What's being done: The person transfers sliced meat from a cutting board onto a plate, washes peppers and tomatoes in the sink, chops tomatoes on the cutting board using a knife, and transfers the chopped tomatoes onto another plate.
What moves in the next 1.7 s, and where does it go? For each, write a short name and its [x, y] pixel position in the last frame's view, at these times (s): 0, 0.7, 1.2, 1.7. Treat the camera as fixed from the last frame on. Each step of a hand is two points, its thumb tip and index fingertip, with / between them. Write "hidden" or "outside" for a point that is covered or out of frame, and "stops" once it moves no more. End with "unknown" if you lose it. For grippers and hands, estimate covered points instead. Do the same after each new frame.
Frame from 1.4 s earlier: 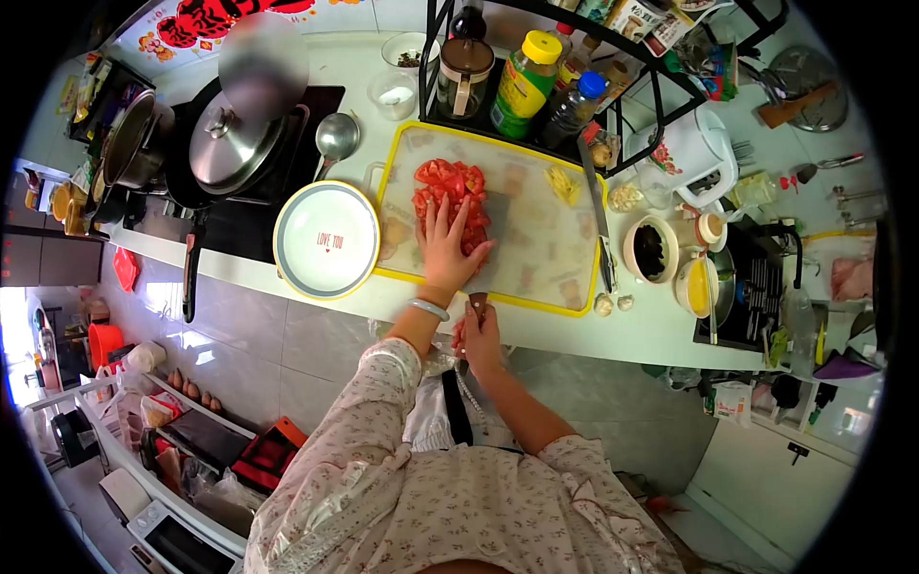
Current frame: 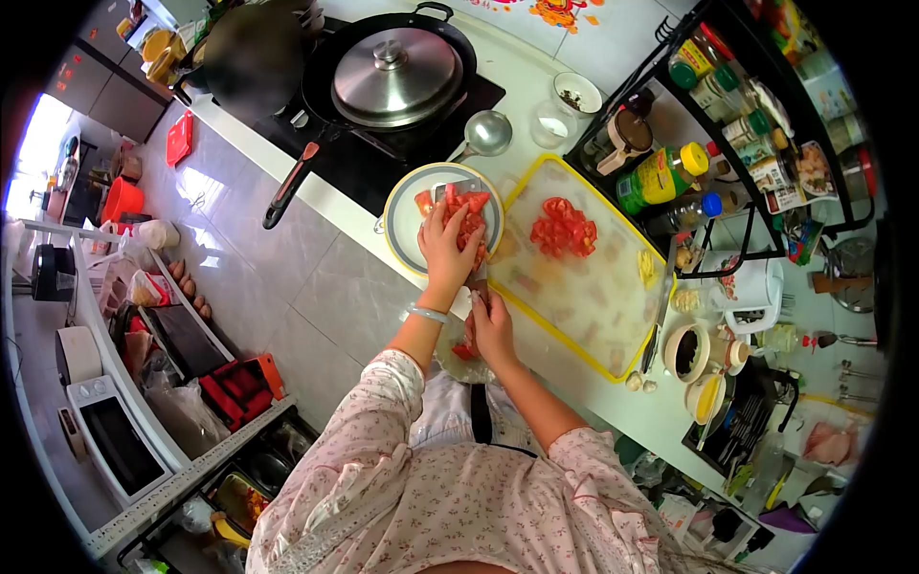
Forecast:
cleaver with wooden handle: [478, 255] [489, 217] [612, 245] [613, 260]
left hand: [468, 209]/[453, 183] [444, 198]/[432, 176] [518, 257]/[532, 223] [511, 247]/[525, 211]
right hand: [463, 274]/[461, 281] [499, 266]/[508, 257] [617, 278]/[627, 261] [618, 299]/[622, 288]

